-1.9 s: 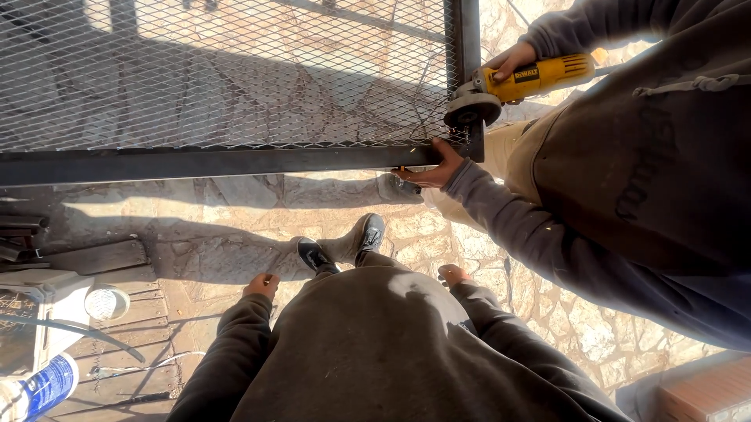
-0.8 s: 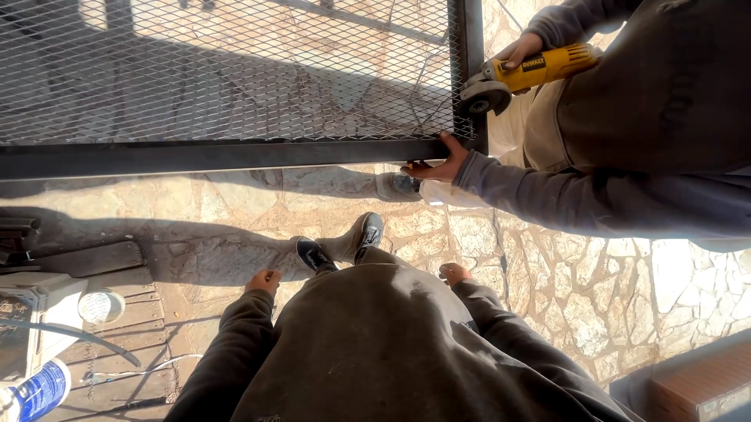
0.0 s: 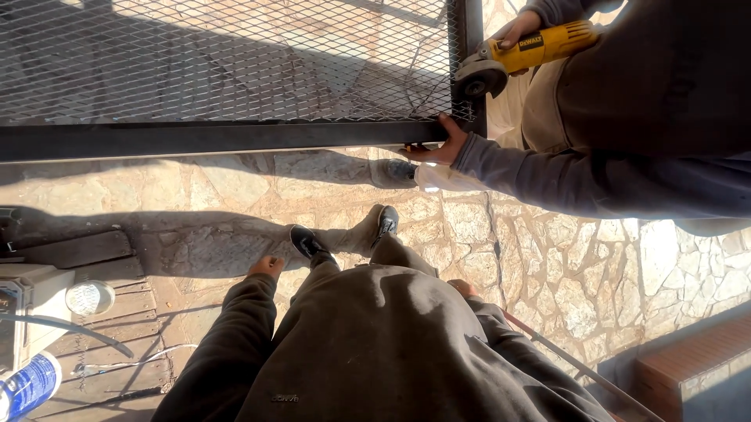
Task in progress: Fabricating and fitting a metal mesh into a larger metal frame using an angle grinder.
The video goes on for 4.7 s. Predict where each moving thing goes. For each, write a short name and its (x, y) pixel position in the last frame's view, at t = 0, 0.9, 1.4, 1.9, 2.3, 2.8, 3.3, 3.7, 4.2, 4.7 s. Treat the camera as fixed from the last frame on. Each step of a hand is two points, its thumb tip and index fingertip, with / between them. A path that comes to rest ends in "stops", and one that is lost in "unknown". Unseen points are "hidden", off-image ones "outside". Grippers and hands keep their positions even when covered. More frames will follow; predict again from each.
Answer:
left hand: (285, 256)/(277, 259) (377, 274)/(369, 276) (403, 300)/(393, 302) (411, 305)/(401, 307) (424, 281)/(414, 285) (438, 277)/(429, 283) (436, 285)/(428, 291) (430, 281)/(422, 288) stops
right hand: (447, 282)/(445, 280) (509, 218)/(505, 220) (518, 255)/(513, 254) (551, 274)/(544, 269) (546, 237)/(537, 232) (532, 202)/(527, 198) (528, 209)/(521, 206) stops

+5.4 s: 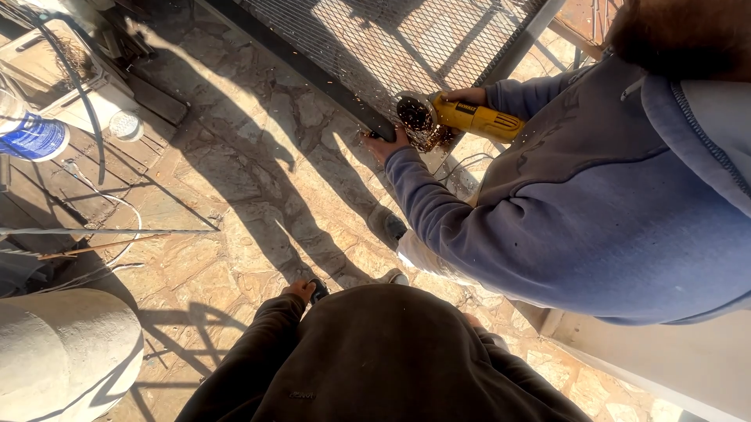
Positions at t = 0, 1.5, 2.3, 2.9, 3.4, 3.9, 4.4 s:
left hand: (317, 281)/(309, 286) (343, 270)/(334, 273) (334, 237)/(329, 242) (360, 241)/(355, 249) (370, 111)/(335, 137) (379, 96)/(344, 122) (381, 105)/(349, 122)
right hand: (453, 315)/(451, 313) (460, 234)/(441, 247) (370, 122)/(343, 138) (381, 125)/(347, 146) outside/(433, 12) outside outside

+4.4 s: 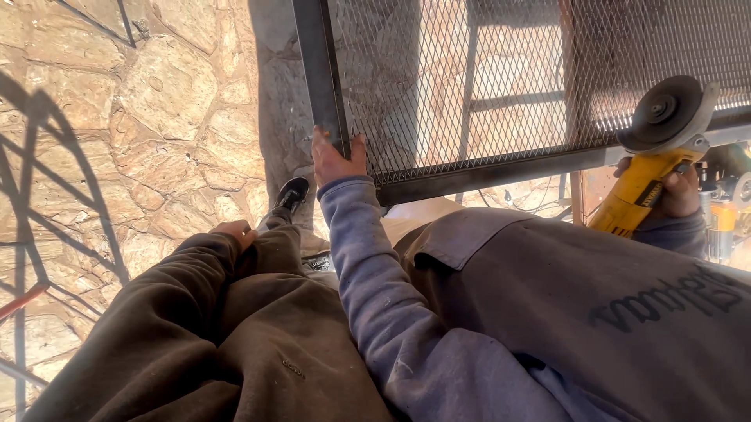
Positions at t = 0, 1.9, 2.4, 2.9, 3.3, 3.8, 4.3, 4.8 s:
expanded metal mesh panel with black frame: (505, 76) (505, 76) (505, 76) (505, 76) outside outside outside outside
right hand: (672, 179)/(653, 144) (297, 293)/(292, 289) (309, 237)/(306, 242) (281, 205)/(285, 207) (398, 165)/(419, 166) (371, 199)/(384, 214) (375, 195)/(376, 207) (365, 168)/(363, 174)

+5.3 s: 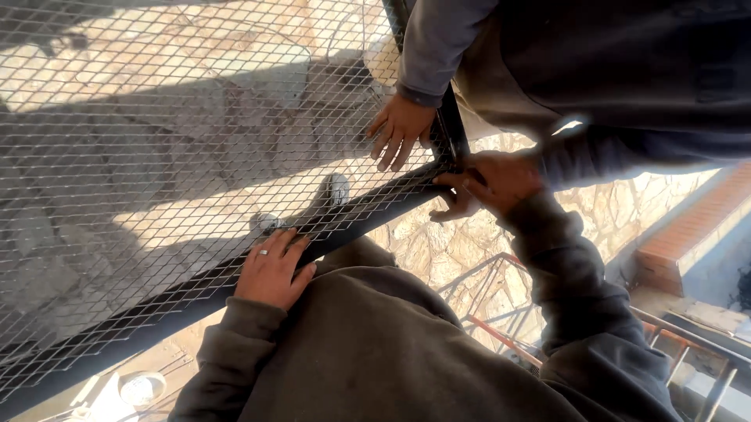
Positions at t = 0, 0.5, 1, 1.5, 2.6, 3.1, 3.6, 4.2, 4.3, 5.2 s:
expanded metal mesh panel with black frame: (205, 129) (155, 139) (156, 145) (154, 135) (120, 163) (117, 240) (108, 241) (98, 237) (97, 234) (99, 221)
left hand: (312, 264)/(303, 234) (267, 284)/(259, 245) (265, 293)/(260, 244) (260, 291)/(259, 245) (132, 402)/(78, 395) outside outside outside outside outside/(125, 394)
right hand: (465, 190)/(458, 166) (342, 259)/(337, 218) (343, 256)/(334, 208) (341, 232)/(334, 200) (346, 246)/(338, 205) (331, 254)/(334, 208) (334, 249)/(338, 214) (333, 252)/(331, 213) (329, 248)/(330, 211) (333, 249)/(334, 203)

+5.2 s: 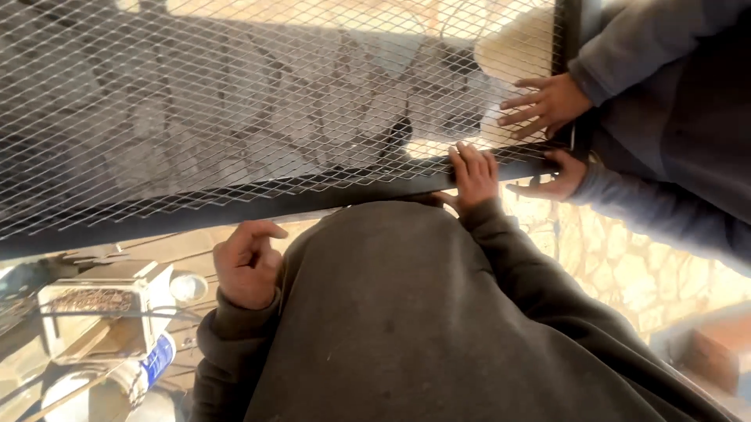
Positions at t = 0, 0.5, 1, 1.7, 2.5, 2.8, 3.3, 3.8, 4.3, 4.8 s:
expanded metal mesh panel with black frame: (270, 94) (317, 83) (316, 75) (315, 70) (311, 72) (311, 72) (310, 73) (308, 74) (311, 81) (314, 80)
left hand: (263, 250)/(269, 233) (283, 212)/(253, 177) (282, 219)/(260, 173) (284, 223)/(261, 174) (276, 216)/(258, 173) (273, 217)/(257, 172) (271, 215)/(257, 171) stops
right hand: (432, 196)/(452, 150) (436, 193)/(458, 145) (438, 189)/(457, 143) (437, 183)/(456, 135) stops

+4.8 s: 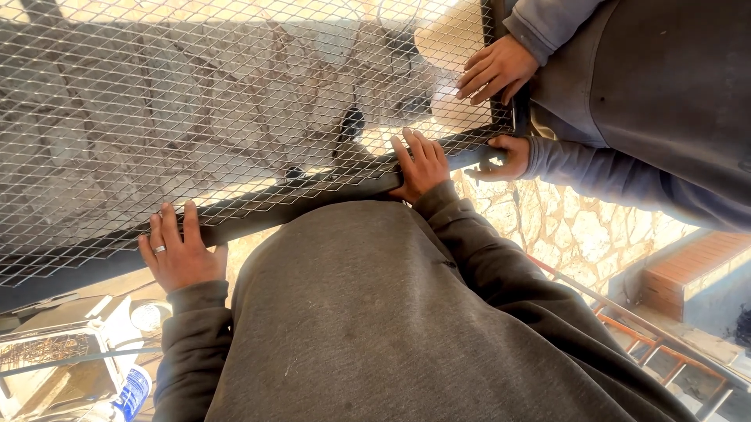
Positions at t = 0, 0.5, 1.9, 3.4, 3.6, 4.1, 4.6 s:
expanded metal mesh panel with black frame: (235, 100) (232, 97) (230, 97) (190, 3) (198, 8) (189, 12) (180, 5)
left hand: (216, 242)/(190, 203) (210, 240)/(190, 206) (220, 250)/(189, 207) (214, 246)/(205, 198) (212, 246)/(201, 205) (211, 246)/(203, 206) (209, 248)/(194, 207)
right hand: (382, 188)/(394, 138) (378, 187)/(394, 137) (365, 214)/(377, 178) (276, 198)/(268, 175) stops

